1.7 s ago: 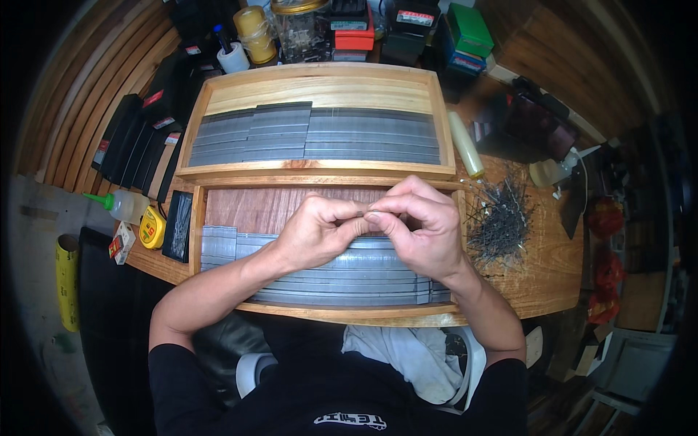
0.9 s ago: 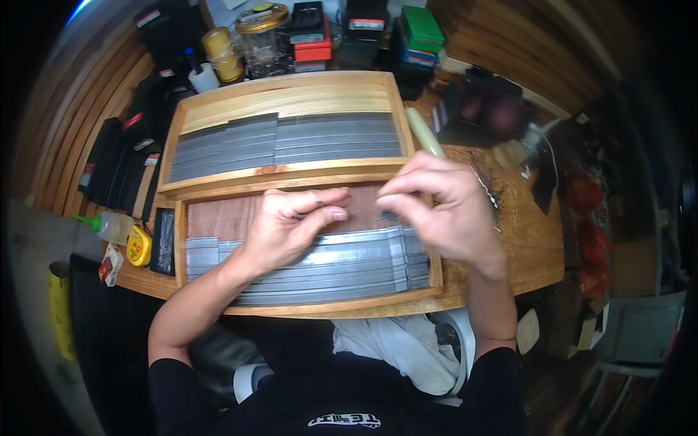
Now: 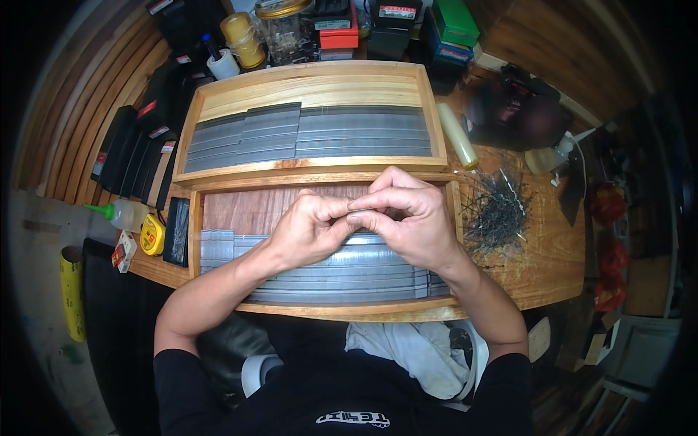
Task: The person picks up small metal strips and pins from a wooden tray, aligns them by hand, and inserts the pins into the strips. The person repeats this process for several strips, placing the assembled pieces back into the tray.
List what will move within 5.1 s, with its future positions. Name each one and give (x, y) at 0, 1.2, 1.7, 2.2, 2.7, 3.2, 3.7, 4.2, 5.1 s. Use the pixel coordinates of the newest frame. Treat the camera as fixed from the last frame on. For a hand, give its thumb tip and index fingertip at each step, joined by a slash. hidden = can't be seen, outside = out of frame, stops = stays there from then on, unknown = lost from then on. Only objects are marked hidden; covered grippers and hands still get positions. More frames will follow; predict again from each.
small stack of thin dark metal strips: (350, 213) (352, 210) (351, 213) (352, 213) (364, 211) (357, 210) stops
left hand: (361, 221)/(370, 214) (364, 216)/(369, 217) (366, 220)/(375, 216) (361, 222)/(360, 228) (369, 223)/(378, 212) (366, 222)/(373, 215) stops
right hand: (355, 218)/(352, 206) (355, 219)/(350, 202) (356, 217)/(352, 203) (355, 220)/(353, 209) (370, 201)/(362, 201) (360, 219)/(357, 208) (368, 217)/(367, 205) stops

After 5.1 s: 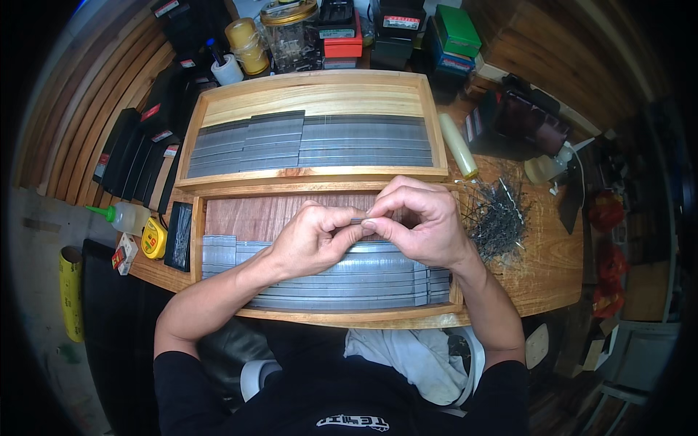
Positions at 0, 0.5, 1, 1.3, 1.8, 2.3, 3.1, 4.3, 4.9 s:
left hand: (370, 233)/(374, 229) (369, 232)/(378, 224) (369, 231)/(376, 224) (367, 225)/(378, 213) (365, 223)/(377, 209) (365, 226)/(372, 218) (364, 233)/(362, 235) stops
right hand: (372, 225)/(373, 218) (372, 224)/(374, 217) (370, 221)/(368, 214) (378, 213)/(380, 206) (493, 191)/(495, 189) (367, 217)/(365, 211) (359, 228)/(359, 218) stops

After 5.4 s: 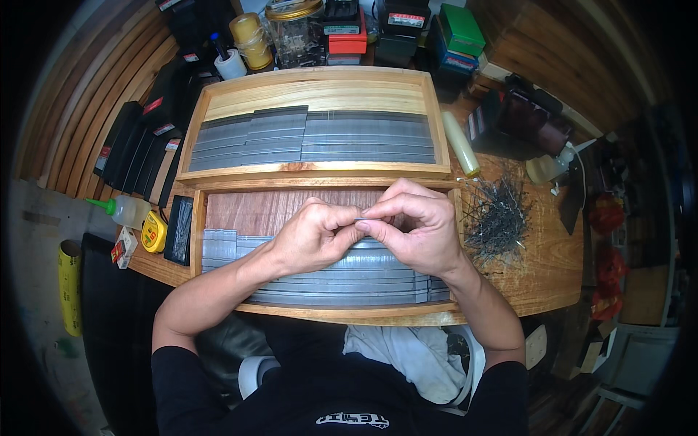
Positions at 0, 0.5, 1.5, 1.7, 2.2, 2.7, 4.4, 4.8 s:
small stack of thin dark metal strips: (360, 220) (360, 221) (362, 219) (360, 217) (360, 214) (355, 210) (392, 341) (353, 302)
left hand: (368, 231)/(366, 233) (368, 231)/(367, 233) (370, 230)/(372, 230) (371, 228)/(375, 226) (370, 227)/(376, 219) (369, 223)/(381, 208) (356, 358)/(364, 328) (359, 315)/(376, 301)
right hand: (363, 227)/(364, 217) (365, 227)/(367, 219) (365, 223)/(370, 216) (367, 222)/(370, 215) (375, 215)/(374, 210) (458, 204)/(456, 200) (378, 364)/(376, 360) (371, 332)/(356, 333)

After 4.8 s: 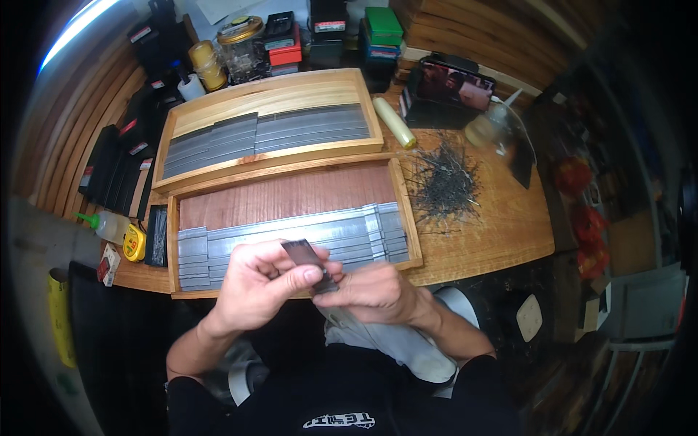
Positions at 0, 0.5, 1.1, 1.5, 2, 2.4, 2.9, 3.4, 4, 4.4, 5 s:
small stack of thin dark metal strips: (310, 266) (313, 180) (309, 179) (302, 195) (304, 197) (303, 196) (305, 201) (308, 209) (306, 210) (304, 209) (307, 214)
left hand: (314, 272)/(328, 257) (318, 190)/(325, 183) (316, 181)/(323, 176) (310, 192)/(319, 188) (313, 194)/(320, 190) (312, 193)/(320, 179) (314, 198)/(321, 178) (319, 205)/(327, 192) (316, 209)/(324, 198) (316, 206)/(324, 197) (316, 214)/(324, 202)
right hand: (336, 300)/(320, 299) (318, 138)/(319, 143) (308, 165)/(303, 162) (311, 173)/(310, 176) (315, 171)/(316, 175) (323, 166)/(323, 168) (325, 170)/(327, 167) (323, 180)/(326, 175) (323, 193)/(326, 187) (329, 182)/(327, 179) (329, 190)/(327, 190)

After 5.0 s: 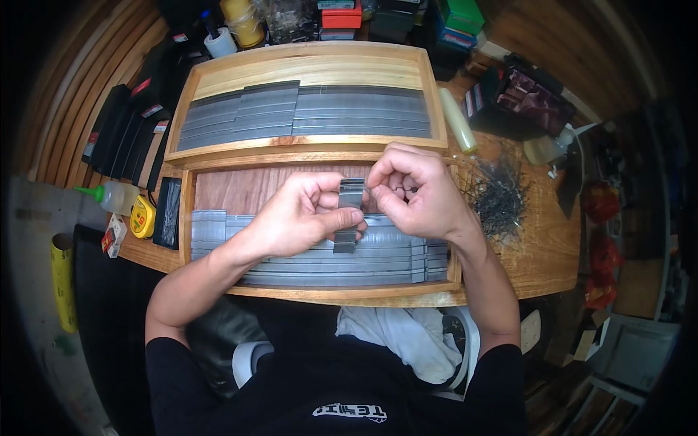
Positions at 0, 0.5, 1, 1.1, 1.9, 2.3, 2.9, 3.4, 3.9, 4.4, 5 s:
small stack of thin dark metal strips: (349, 214) (352, 215) (336, 181) (337, 181) (339, 168) (349, 168) (354, 169) (354, 206) stops
left hand: (360, 217)/(369, 202) (364, 215)/(374, 204) (344, 175)/(348, 156) (345, 174)/(347, 156) (350, 182)/(355, 172) (353, 182)/(358, 178) (360, 185)/(369, 183) (366, 210)/(375, 208) stops
right hand: (378, 191)/(377, 191) (381, 188)/(379, 183) (367, 175)/(366, 153) (360, 179)/(361, 158) (358, 188)/(367, 173) (351, 173)/(346, 161) (351, 175)/(348, 165) (356, 188)/(347, 176) (357, 184)/(357, 169) (357, 182)/(361, 168) (360, 178)/(357, 175)

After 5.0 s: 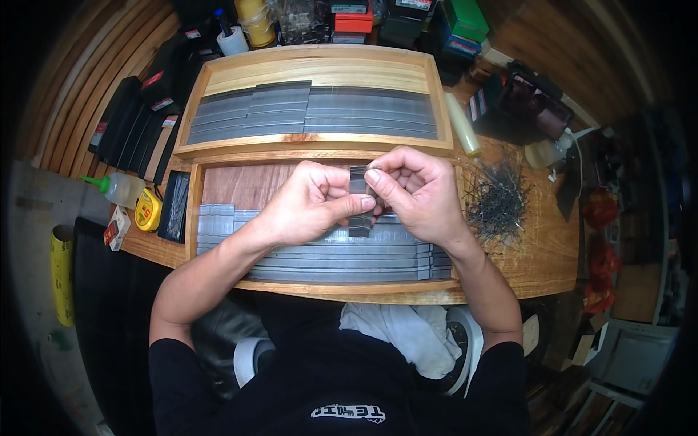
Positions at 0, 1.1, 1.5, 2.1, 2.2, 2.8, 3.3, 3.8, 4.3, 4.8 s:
small stack of thin dark metal strips: (360, 201) (356, 176) (362, 170) (361, 202) (360, 201) (363, 202) (362, 202) (358, 198) (351, 192) (358, 178)
left hand: (373, 202)/(378, 202) (367, 190)/(373, 185) (364, 184)/(369, 184) (371, 206)/(379, 206) (371, 206)/(380, 202) (372, 204)/(383, 202) (372, 202)/(376, 206) (372, 199)/(379, 196) (367, 190)/(375, 182) (370, 195)/(377, 187)
right hand: (369, 175)/(366, 173) (362, 174)/(361, 167) (356, 176)/(355, 168) (359, 188)/(355, 174) (359, 186)/(357, 169) (362, 181)/(363, 169) (363, 178)/(359, 175) (370, 172)/(366, 171) (487, 178)/(487, 176) (360, 180)/(359, 172)

